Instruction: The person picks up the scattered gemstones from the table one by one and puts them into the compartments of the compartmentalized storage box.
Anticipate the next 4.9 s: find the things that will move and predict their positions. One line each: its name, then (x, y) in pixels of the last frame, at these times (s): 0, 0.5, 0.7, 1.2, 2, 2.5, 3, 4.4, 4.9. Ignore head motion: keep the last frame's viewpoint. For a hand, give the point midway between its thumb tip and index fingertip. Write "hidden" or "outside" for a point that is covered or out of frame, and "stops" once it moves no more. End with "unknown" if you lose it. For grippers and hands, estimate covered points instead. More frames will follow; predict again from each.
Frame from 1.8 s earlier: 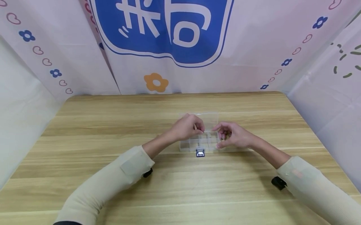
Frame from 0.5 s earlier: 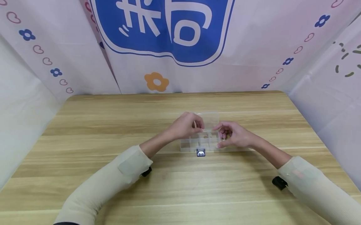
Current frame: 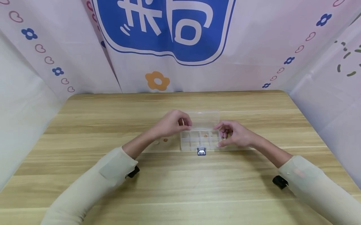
yellow gemstone: hidden hidden hidden hidden (160, 135) (161, 134) (163, 132) (177, 130) (184, 132)
left hand: (186, 128) (170, 131) (165, 131) (158, 133) (156, 134) (156, 134) (159, 132) (171, 130) (178, 133)

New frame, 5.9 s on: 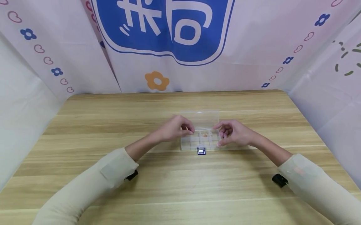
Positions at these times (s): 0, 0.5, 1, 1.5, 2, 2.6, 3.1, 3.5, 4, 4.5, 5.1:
yellow gemstone: (193, 133) (199, 134) (200, 134) (204, 136) (205, 138) (207, 139) (208, 143) stops
left hand: (188, 134) (193, 135) (195, 135) (199, 137) (200, 138) (201, 138) (196, 135) (184, 132) (172, 132) (162, 134) (161, 140)

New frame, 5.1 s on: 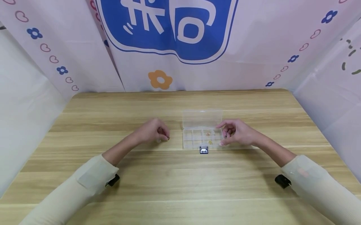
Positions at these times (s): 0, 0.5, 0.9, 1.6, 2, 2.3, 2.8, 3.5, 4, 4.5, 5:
brown gemstone: (168, 139) (169, 138) (170, 137) (173, 134) (175, 134) (176, 134) (177, 134) (179, 133) (181, 133) (183, 132) (188, 130)
left hand: (164, 139) (165, 139) (165, 137) (168, 134) (170, 134) (171, 134) (172, 134) (174, 133) (177, 134) (178, 133) (182, 131)

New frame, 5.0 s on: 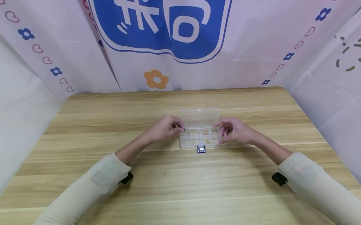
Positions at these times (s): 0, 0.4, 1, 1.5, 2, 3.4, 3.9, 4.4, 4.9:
brown gemstone: (184, 130) (190, 130) (194, 129) (196, 131) (197, 134) stops
left hand: (179, 131) (185, 130) (189, 130) (190, 131) (188, 129) (154, 133) (150, 138) stops

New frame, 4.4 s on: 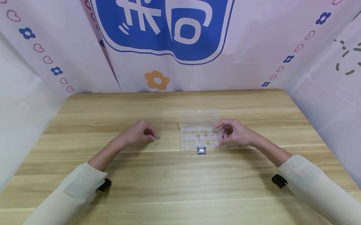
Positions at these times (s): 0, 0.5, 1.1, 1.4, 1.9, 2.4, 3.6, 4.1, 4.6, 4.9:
small clear gemstone: (155, 139) (155, 139) (155, 138) (156, 135) (159, 132) (165, 131) (182, 130) (187, 132) (191, 133) (194, 135)
left hand: (151, 140) (151, 139) (151, 139) (150, 136) (154, 134) (160, 133) (176, 131) (181, 133) (186, 134) (188, 136)

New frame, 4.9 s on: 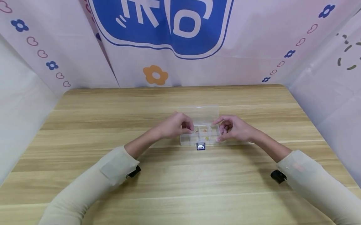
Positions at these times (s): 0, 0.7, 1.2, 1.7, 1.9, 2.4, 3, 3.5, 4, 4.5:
translucent grey gemstone: (157, 133) (157, 133) (157, 133) (157, 133) (157, 133) (157, 133) (157, 133) (158, 133) (160, 132) (163, 130)
left hand: (187, 133) (190, 134) (187, 132) (174, 127) (165, 128) (156, 130) (154, 133) (154, 133) (157, 132) (160, 129)

